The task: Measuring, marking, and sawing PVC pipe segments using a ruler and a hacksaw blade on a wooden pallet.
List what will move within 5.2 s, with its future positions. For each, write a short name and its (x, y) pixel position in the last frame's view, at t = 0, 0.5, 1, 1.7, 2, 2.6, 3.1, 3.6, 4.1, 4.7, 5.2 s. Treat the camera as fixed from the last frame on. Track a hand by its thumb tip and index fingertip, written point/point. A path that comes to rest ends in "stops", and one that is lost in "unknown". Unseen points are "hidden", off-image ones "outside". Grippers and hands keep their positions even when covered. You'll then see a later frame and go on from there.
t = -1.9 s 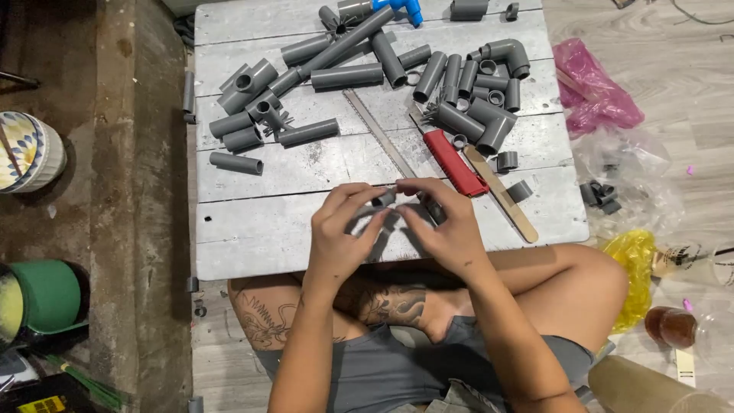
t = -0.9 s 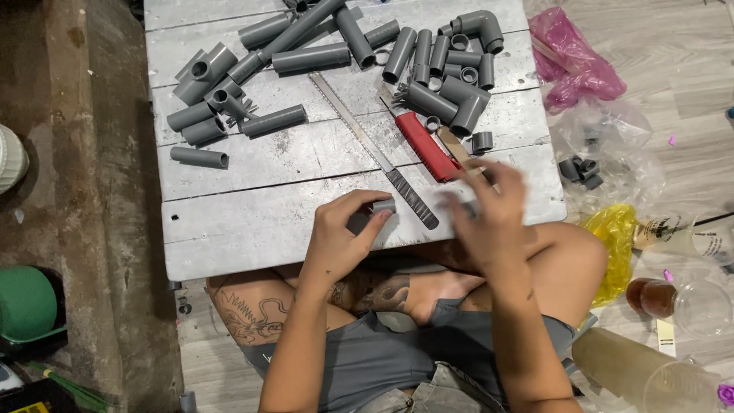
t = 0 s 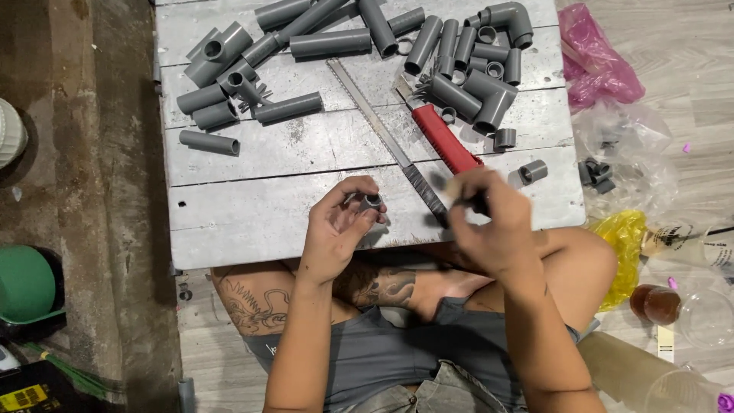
short gray PVC pipe piece: (370, 201) (365, 205) (366, 218) (365, 218) (371, 224) (376, 223) (368, 231) (379, 238) (379, 228) (378, 228) (380, 234)
tan sanding stick: (461, 187) (390, 224) (401, 223) (411, 216) (416, 216) (410, 244) (408, 268) (404, 258) (393, 266) (401, 256) (417, 231)
left hand: (370, 210)/(372, 192) (371, 208)/(381, 187) (372, 225)/(387, 201) (370, 224)/(389, 200) (374, 231)/(395, 209) (388, 229)/(386, 212) (391, 241)/(393, 229) (390, 244)/(392, 260) (388, 237)/(379, 245) (390, 235)/(377, 233) (385, 239)/(381, 234)
right hand: (452, 202)/(465, 196) (420, 218)/(399, 193) (436, 221)/(412, 206) (432, 214)/(406, 192) (434, 214)/(409, 192) (421, 236)/(403, 221) (427, 251)/(402, 242) (428, 243)/(401, 233) (412, 263)/(394, 243) (435, 251)/(405, 235) (436, 223)/(410, 201)

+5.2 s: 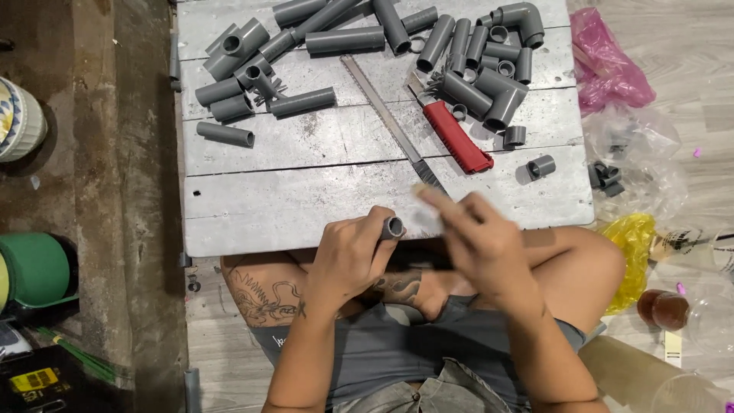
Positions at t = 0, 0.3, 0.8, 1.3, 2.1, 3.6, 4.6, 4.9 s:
short gray PVC pipe piece: (391, 228) (391, 232) (392, 226) (384, 234) (390, 216) (384, 201) (378, 192) (368, 135)
tan sanding stick: (442, 204) (430, 216) (413, 238) (437, 221) (427, 240) (402, 206) (494, 174) (511, 163)
left hand: (396, 233)/(392, 228) (396, 231)/(398, 228) (394, 225)/(398, 218) (387, 230)/(393, 225) (390, 217)/(403, 232) (394, 205)/(393, 190) (390, 191)/(387, 181) (378, 145)/(370, 133)
right hand: (447, 218)/(422, 195) (435, 225)/(409, 207) (421, 244)/(391, 231) (451, 228)/(416, 215) (430, 238)/(413, 201) (410, 226)/(394, 197) (495, 204)/(484, 154) (512, 191)/(513, 148)

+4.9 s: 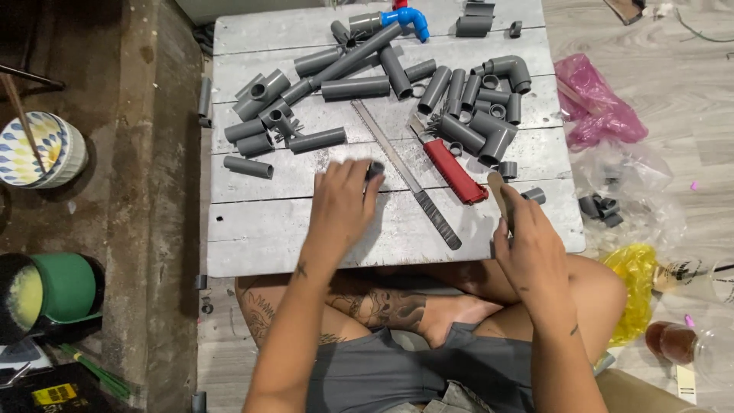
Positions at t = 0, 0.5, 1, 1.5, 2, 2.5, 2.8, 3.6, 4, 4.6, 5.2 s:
short gray PVC pipe piece: (374, 171) (409, 103) stops
tan sanding stick: (500, 197) (492, 181) (504, 208) stops
hacksaw blade with taped handle: (405, 173) (405, 173) (404, 172) (410, 170) (418, 186) (426, 183) (428, 183) (425, 184) (426, 182) (444, 212) (435, 216)
medium gray PVC pipe segment: (318, 140) (318, 140) (325, 140) (335, 148) (331, 125) (333, 136) (333, 136) (333, 136) (338, 137) (365, 204) (379, 212)
left hand: (383, 179)/(376, 168) (399, 102)/(382, 111) (321, 147)/(333, 130) (326, 159)/(340, 141) (343, 134)/(344, 127) (332, 125)/(332, 130) (240, 155)/(245, 136) (250, 148)/(252, 164) (330, 148)/(336, 129) (361, 212)/(369, 191) (383, 213)/(384, 194)
right hand: (506, 222)/(504, 184) (496, 208)/(501, 174) (441, 224)/(438, 203) (446, 226)/(435, 204) (460, 235)/(449, 207) (471, 224)/(464, 206) (477, 224)/(469, 209) (469, 223)/(461, 219) (473, 223)/(462, 210) (487, 265)/(483, 257) (474, 267)/(467, 278)

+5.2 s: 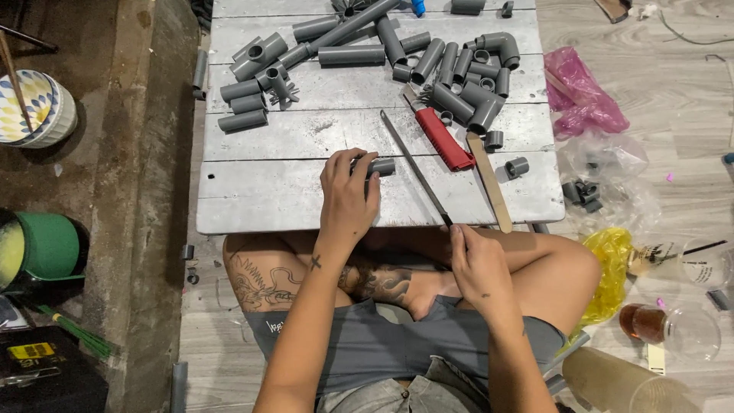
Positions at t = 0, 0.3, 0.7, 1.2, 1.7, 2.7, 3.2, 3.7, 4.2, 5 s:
hacksaw blade with taped handle: (423, 184) (417, 184) (420, 175) (395, 182) (388, 176) (390, 178) (398, 193) (400, 198) (398, 193) (416, 215)
right hand: (458, 230)/(451, 243) (444, 233)/(452, 234) (433, 235)/(438, 240) (409, 243)/(415, 249) (409, 241)/(415, 245) (408, 239)/(415, 247) (416, 250)/(423, 259) (419, 255)/(425, 259) (420, 251)/(427, 251) (441, 266)/(446, 273)

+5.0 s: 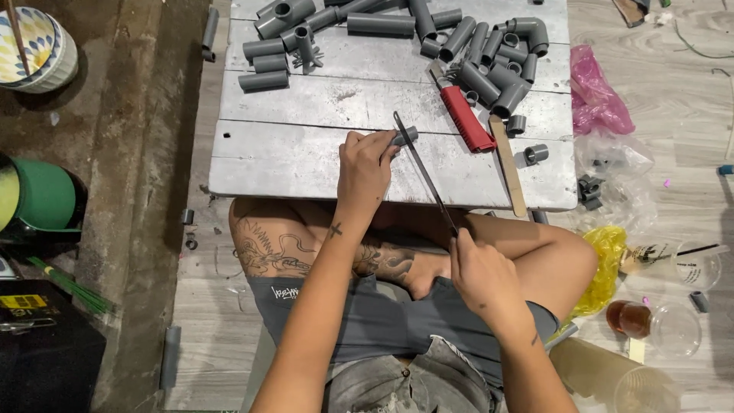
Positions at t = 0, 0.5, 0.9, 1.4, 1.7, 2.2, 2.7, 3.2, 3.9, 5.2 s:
hacksaw blade with taped handle: (435, 192) (424, 175) (409, 141) (424, 172) (411, 145) (410, 144) (441, 201) (412, 154) (411, 161) (408, 152)
right hand: (457, 243)/(459, 251) (443, 228)/(448, 234) (425, 193)/(432, 200) (447, 230)/(453, 234) (428, 201)/(435, 208) (423, 200)/(434, 203) (465, 253)/(470, 261) (431, 219)/(438, 217) (434, 228)/(436, 222) (425, 215)/(429, 213)

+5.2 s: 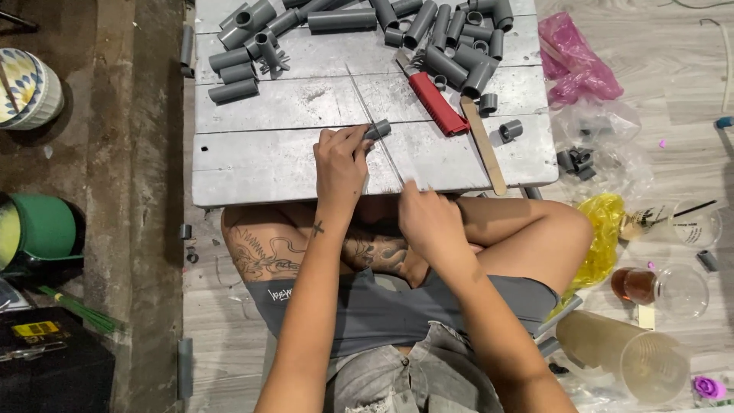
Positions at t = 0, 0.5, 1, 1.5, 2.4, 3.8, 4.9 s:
hacksaw blade with taped handle: (383, 143) (420, 208) (398, 172) (381, 149) (392, 166) (405, 186) (374, 96)
right hand: (408, 204)/(412, 202) (448, 264)/(459, 268) (413, 228)/(422, 234) (398, 208)/(406, 213) (414, 236)/(421, 224) (426, 242)/(433, 245) (394, 159)/(402, 174)

